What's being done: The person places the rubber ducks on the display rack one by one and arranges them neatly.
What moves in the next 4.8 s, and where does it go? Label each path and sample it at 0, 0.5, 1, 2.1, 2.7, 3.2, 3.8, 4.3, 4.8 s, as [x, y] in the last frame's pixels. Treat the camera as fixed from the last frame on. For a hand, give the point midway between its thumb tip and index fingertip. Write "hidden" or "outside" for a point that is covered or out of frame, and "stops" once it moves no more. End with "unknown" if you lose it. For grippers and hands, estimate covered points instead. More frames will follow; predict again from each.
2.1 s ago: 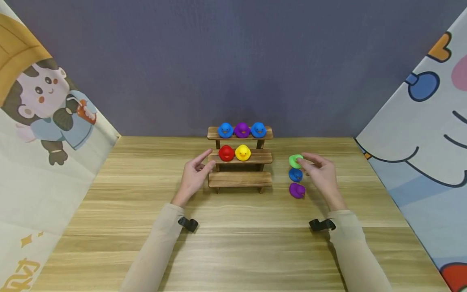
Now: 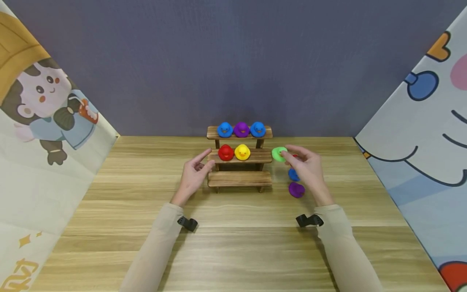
green rubber duck: [279, 154] [274, 153] [268, 152] [260, 152] stops
right hand: [286, 150] [279, 149] [274, 148] [264, 148] [261, 149] [260, 149] [259, 149] [261, 149] [266, 150]

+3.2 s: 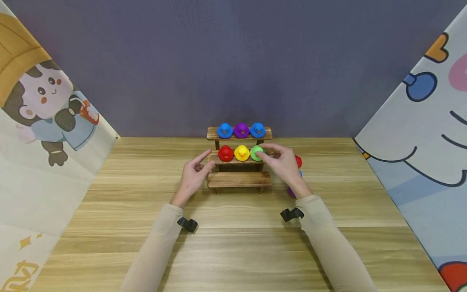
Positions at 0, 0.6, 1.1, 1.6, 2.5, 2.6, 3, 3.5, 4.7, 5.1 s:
right hand: [260, 150] [259, 150] [260, 149] [265, 150] [273, 156] [273, 156] [275, 157] [279, 161] [289, 172] [294, 175]

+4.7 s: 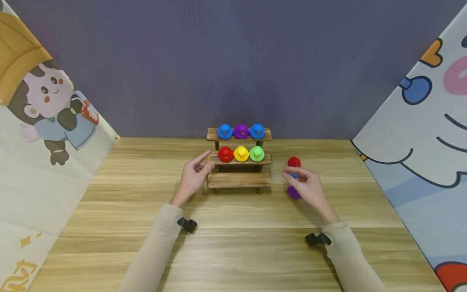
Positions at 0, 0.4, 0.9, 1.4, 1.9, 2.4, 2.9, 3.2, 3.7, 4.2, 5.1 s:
right hand: [287, 172] [293, 175] [298, 180] [299, 184] [299, 187] stops

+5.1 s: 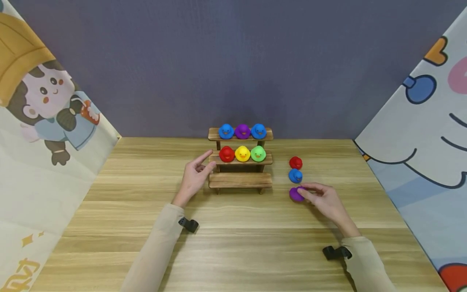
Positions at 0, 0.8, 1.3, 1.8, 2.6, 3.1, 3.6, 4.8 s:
purple rubber duck: [297, 194] [297, 194] [297, 194] [296, 194] [297, 193] [295, 192] [290, 189] [279, 185]
right hand: [303, 189] [303, 189] [303, 189] [302, 189] [302, 188] [301, 188] [296, 185] [284, 181]

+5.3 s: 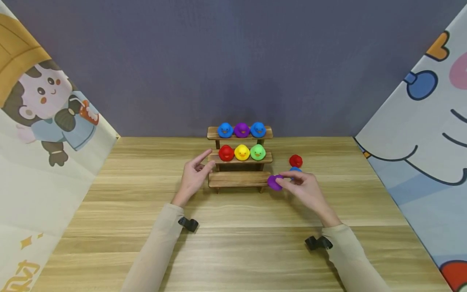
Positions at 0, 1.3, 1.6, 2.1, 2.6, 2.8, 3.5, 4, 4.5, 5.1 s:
purple rubber duck: [275, 182] [262, 180] [256, 180] [249, 180] [245, 179] [243, 178] [235, 178] [229, 178] stops
right hand: [280, 179] [266, 176] [260, 176] [252, 176] [248, 175] [246, 174] [236, 175] [230, 175] [227, 175] [226, 175]

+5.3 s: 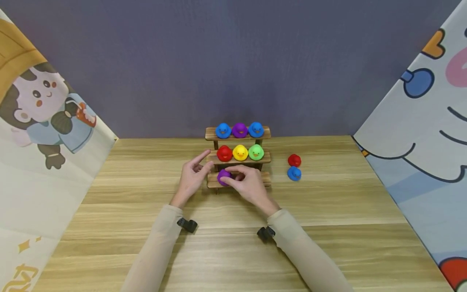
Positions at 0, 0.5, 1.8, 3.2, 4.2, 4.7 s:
right hand: [225, 176] [224, 177] [244, 177] [270, 175] [291, 172] [302, 169]

